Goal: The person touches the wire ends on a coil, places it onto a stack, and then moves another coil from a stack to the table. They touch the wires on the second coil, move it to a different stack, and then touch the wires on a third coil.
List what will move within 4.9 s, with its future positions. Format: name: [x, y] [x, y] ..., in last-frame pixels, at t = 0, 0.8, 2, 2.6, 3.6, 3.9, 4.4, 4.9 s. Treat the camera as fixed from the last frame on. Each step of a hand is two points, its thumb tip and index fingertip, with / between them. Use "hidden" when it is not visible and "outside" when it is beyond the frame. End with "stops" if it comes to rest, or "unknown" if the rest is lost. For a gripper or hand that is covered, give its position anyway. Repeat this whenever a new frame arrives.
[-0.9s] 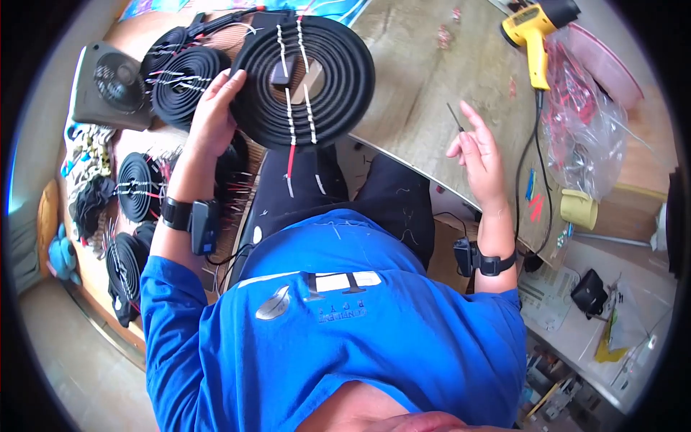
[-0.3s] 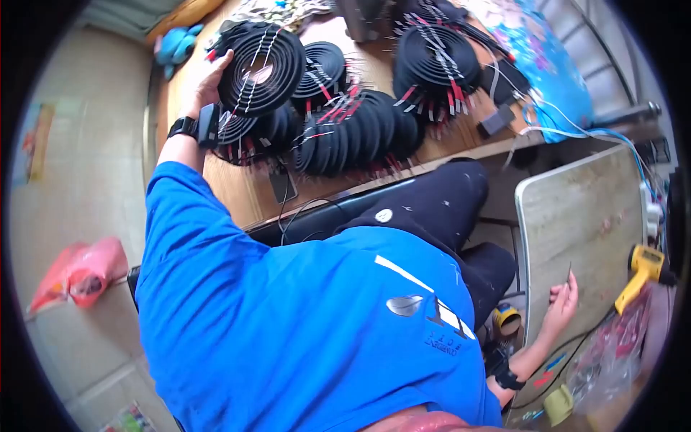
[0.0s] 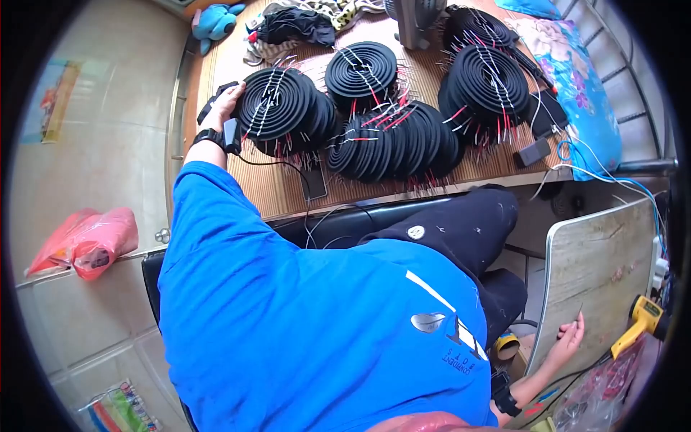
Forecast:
black cable coil with white ties: [271, 103] [282, 100] [339, 128] stops
small thin screwdriver: [579, 316] hidden [583, 337] [571, 388] [563, 396] stops
left hand: [244, 82]/[251, 85] [279, 62]/[268, 56] [593, 300]/[590, 298] [580, 296]/[574, 289] [578, 296]/[575, 292] [577, 297]/[579, 294] [577, 302]/[578, 298] [583, 296]/[581, 295]
right hand: [575, 324]/[581, 312] [577, 321]/[584, 310] [579, 337]/[595, 329] [567, 391]/[576, 387] [572, 427]/[588, 410] [582, 415]/[603, 383] [597, 360]/[612, 316] [590, 351]/[594, 339]

